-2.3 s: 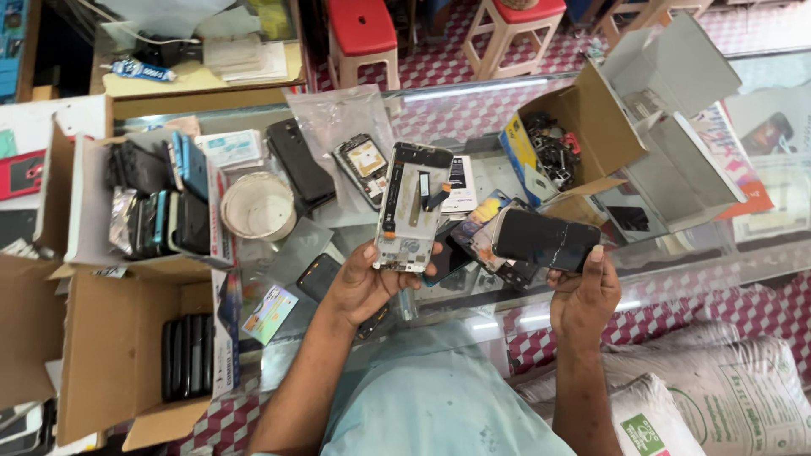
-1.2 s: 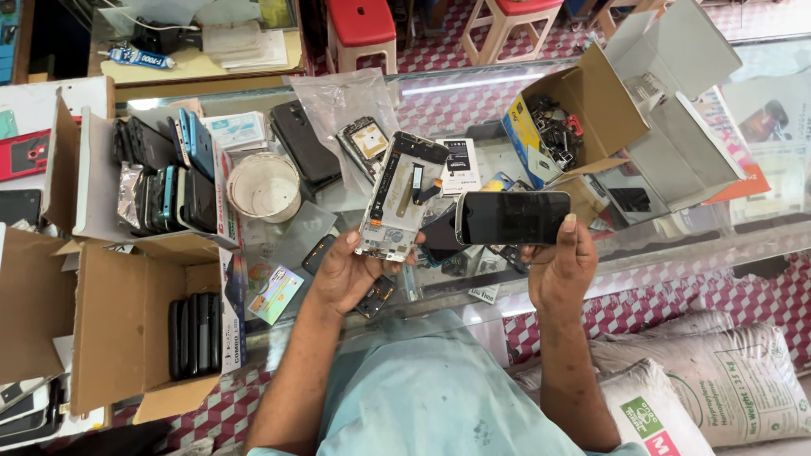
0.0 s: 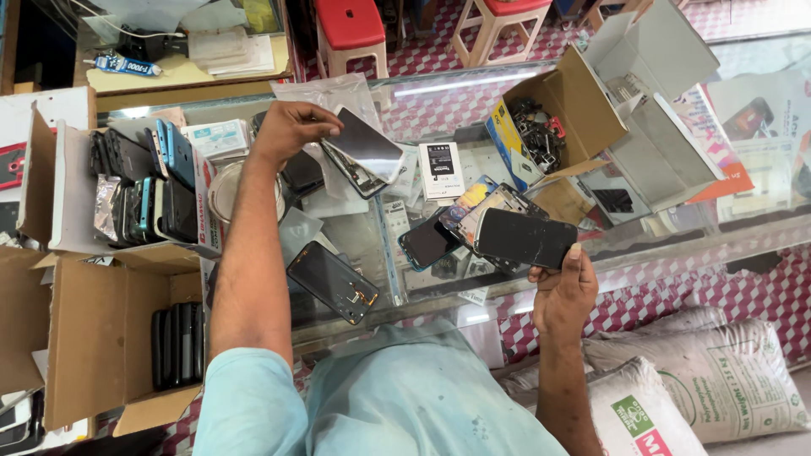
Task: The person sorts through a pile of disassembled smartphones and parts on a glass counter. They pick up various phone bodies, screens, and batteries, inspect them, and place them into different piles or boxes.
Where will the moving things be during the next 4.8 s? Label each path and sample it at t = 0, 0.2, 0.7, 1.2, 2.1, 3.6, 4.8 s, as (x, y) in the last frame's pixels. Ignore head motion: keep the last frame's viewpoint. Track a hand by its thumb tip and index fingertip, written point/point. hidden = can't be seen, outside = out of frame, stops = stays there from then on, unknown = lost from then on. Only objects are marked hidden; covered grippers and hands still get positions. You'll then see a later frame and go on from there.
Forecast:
white-edged phone screen assembly: (364, 144) (359, 145) (352, 153) (342, 138) (342, 138) hidden hidden
grey phone with cracked screen: (525, 239) (512, 235) (503, 228) (462, 202) (389, 212) (360, 144) (360, 144)
silver phone chassis: (504, 206) (504, 206) (504, 206) (504, 206) (504, 206) (504, 206) (302, 245)
left hand: (335, 133)/(336, 122) (334, 128)/(334, 114) (327, 123)/(325, 110) (426, 197)/(411, 137) (354, 228)/(417, 197) (442, 201)/(430, 169) (283, 182)/(322, 189)
right hand: (580, 251)/(557, 248) (569, 244)/(546, 241) (557, 236)/(535, 234) (516, 205)/(501, 193) (503, 228)/(483, 220) (531, 224)/(534, 208) (492, 262)/(527, 224)

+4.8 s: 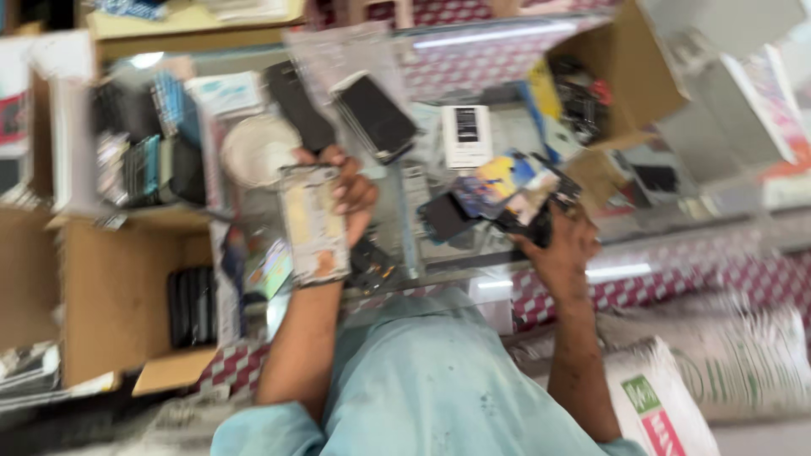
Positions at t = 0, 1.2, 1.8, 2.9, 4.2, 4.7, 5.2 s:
silver phone chassis: (313, 224) (359, 242) (360, 227) stops
black phone midframe: (539, 213) (550, 198) (592, 202) (443, 121) (374, 111) stops
colorful printed back cover: (494, 184) (494, 184) (494, 184) (494, 184) (494, 184) (496, 172) (449, 180)
left hand: (294, 154)/(335, 164) (318, 215)/(304, 220) (456, 224)/(441, 218) (413, 156)/(410, 146) (450, 164)/(441, 134) (475, 215)/(476, 185) (441, 192)/(442, 177)
right hand: (512, 243)/(553, 204) (520, 233)/(575, 189) (586, 228)/(600, 207) (524, 197)/(568, 174) (497, 237)/(530, 186) (499, 241)/(525, 197) (514, 230)/(519, 204)

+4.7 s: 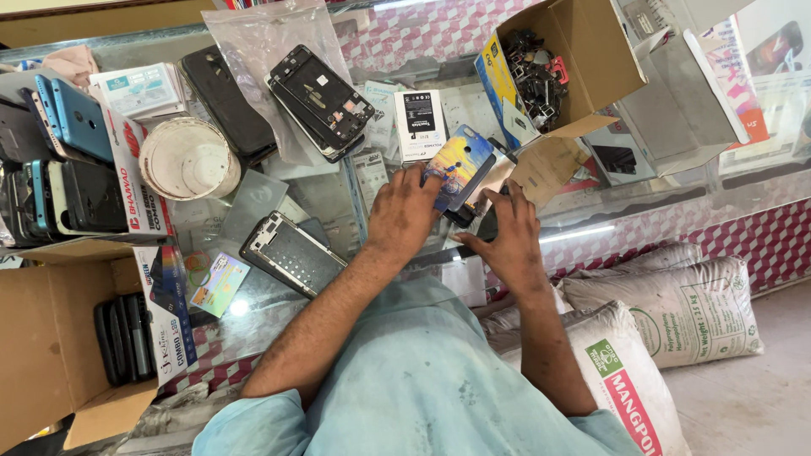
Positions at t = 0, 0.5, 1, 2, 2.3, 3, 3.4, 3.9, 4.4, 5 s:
colorful printed back cover: (457, 165) (406, 176) (397, 180) (371, 219) (342, 226) hidden hidden hidden hidden hidden
dark blue-grey back cover: hidden (461, 173) (462, 165) (412, 212) (362, 217) (284, 239) (286, 238) (287, 238) (271, 243) hidden
gold-bezel phone screen: (487, 185) (487, 185) (487, 185) (487, 185) (468, 180) (471, 175) (472, 174) (472, 173) (409, 225) (263, 242)
left hand: (436, 213)/(436, 181) (397, 194)/(398, 176) (368, 199)/(382, 199) (370, 227)/(372, 222) (317, 231)/(317, 218) (245, 238)/(237, 213) (264, 239)/(238, 216) (272, 243)/(233, 219) (367, 239)/(349, 199) (235, 241)/(213, 230)
right hand: (461, 239)/(489, 192) (477, 228)/(482, 201) (447, 208)/(457, 179) (457, 189)/(463, 186) (450, 197)/(467, 166) (471, 220)/(469, 200) (456, 211)/(465, 186) (455, 208)/(467, 184) (474, 210)/(446, 211) (465, 221)/(467, 211)

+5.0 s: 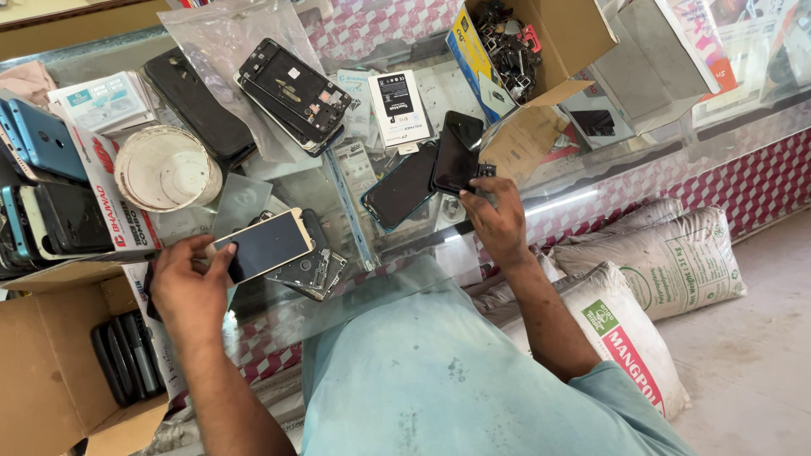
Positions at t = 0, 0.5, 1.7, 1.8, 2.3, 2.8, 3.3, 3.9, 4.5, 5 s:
gold-bezel phone screen: (260, 247) (283, 243) (283, 243) (283, 243) (283, 243) (272, 254) (277, 255) (303, 267) stops
black broken cover piece: hidden hidden (253, 255) (256, 258) (272, 263) (293, 265) (297, 270) (283, 268) (268, 267) hidden
navy blue smartphone: (457, 152) (457, 152) (457, 152) (457, 152) (453, 148) (453, 144) (453, 140) (469, 154) (398, 197) (291, 215)
left hand: (231, 249)/(207, 240) (267, 222)/(230, 212) (252, 274)/(232, 264) (260, 267)/(231, 258) (310, 290)/(265, 228) (322, 309)/(309, 238) (338, 299)/(306, 237) (336, 271)/(313, 230) (353, 211)/(350, 186) (238, 232)/(234, 207)
right hand: (461, 203)/(463, 192) (476, 198)/(483, 196) (476, 184)/(487, 158) (469, 185)/(485, 156) (445, 198)/(446, 171) (458, 196)/(459, 178) (444, 194)/(459, 156) (480, 169)/(482, 148) (474, 188)/(448, 187) (479, 190)/(495, 166)

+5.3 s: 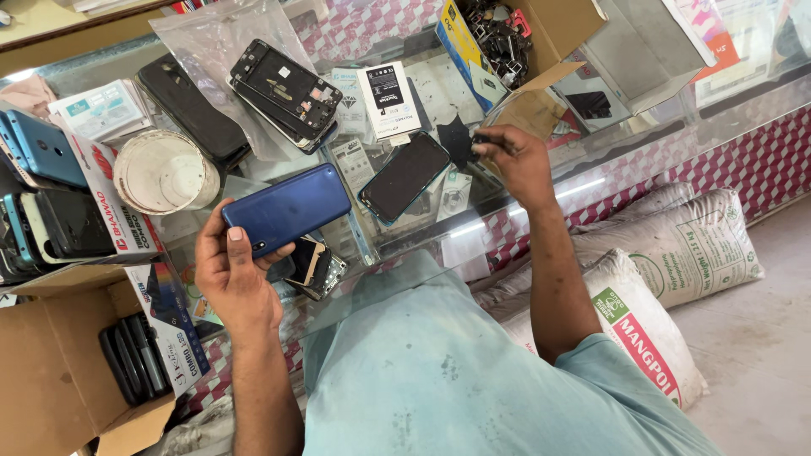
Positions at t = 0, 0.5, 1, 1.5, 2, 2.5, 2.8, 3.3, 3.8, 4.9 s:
navy blue smartphone: (288, 209) (290, 209) (294, 206) (300, 203) (293, 207) (284, 214) (283, 217) (282, 217) (323, 200) (330, 186)
black phone with orange battery: (404, 176) (404, 176) (404, 176) (404, 176) (404, 176) (376, 190) (376, 194) (399, 184) (459, 199) (449, 213)
small black camera cover: (482, 139) (474, 146) (485, 146) (480, 151) stops
left hand: (232, 228)/(230, 203) (237, 226)/(234, 203) (244, 222)/(238, 196) (251, 219)/(245, 194) (239, 223)/(238, 200) (228, 236)/(226, 210) (227, 238)/(224, 212) (224, 240)/(221, 214) (263, 213)/(271, 195) (277, 211)/(280, 193)
right hand: (478, 147)/(478, 134) (486, 132)/(482, 128) (492, 136)/(494, 133) (468, 178)/(475, 136) (450, 179)/(450, 150) (419, 200)/(394, 157) (422, 197)/(389, 157) (434, 178)/(425, 177) (473, 181)/(478, 186) (475, 206)/(462, 194)

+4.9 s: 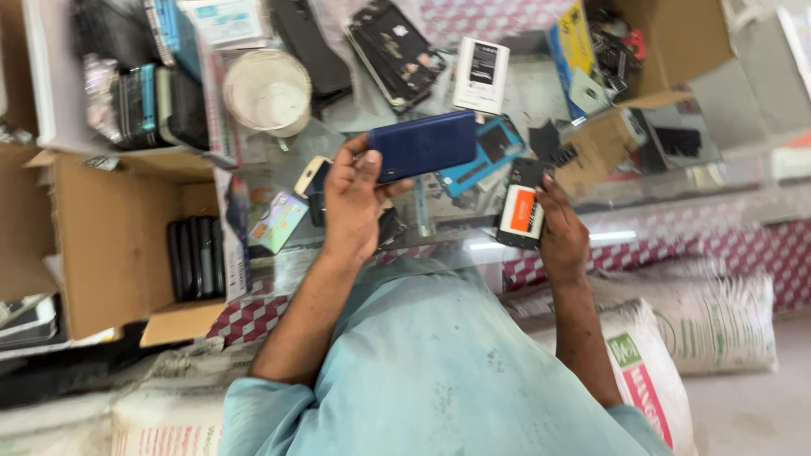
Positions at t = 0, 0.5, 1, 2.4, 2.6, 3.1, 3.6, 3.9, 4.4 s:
navy blue smartphone: (422, 144) (425, 151) (454, 187) (420, 149) (430, 144) (440, 105) (392, 37) (384, 44) (399, 41)
black phone with orange battery: (523, 203) (526, 195) (510, 230) (510, 230) (510, 230) (510, 230) (510, 230) (510, 230) (517, 204)
left hand: (372, 152)/(376, 137) (372, 152)/(375, 141) (411, 160)/(420, 151) (382, 156)/(386, 145) (406, 178)/(404, 166) (432, 197)/(418, 160) (405, 214)/(406, 196) (402, 209)/(403, 193) (416, 202)/(416, 188)
right hand: (545, 205)/(537, 189) (554, 206)/(540, 182) (476, 205)/(476, 175) (454, 183)/(478, 118) (472, 146)/(495, 92) (445, 118)/(443, 87) (406, 26)/(409, 4) (405, 41)/(415, 22) (502, 215)/(539, 184)

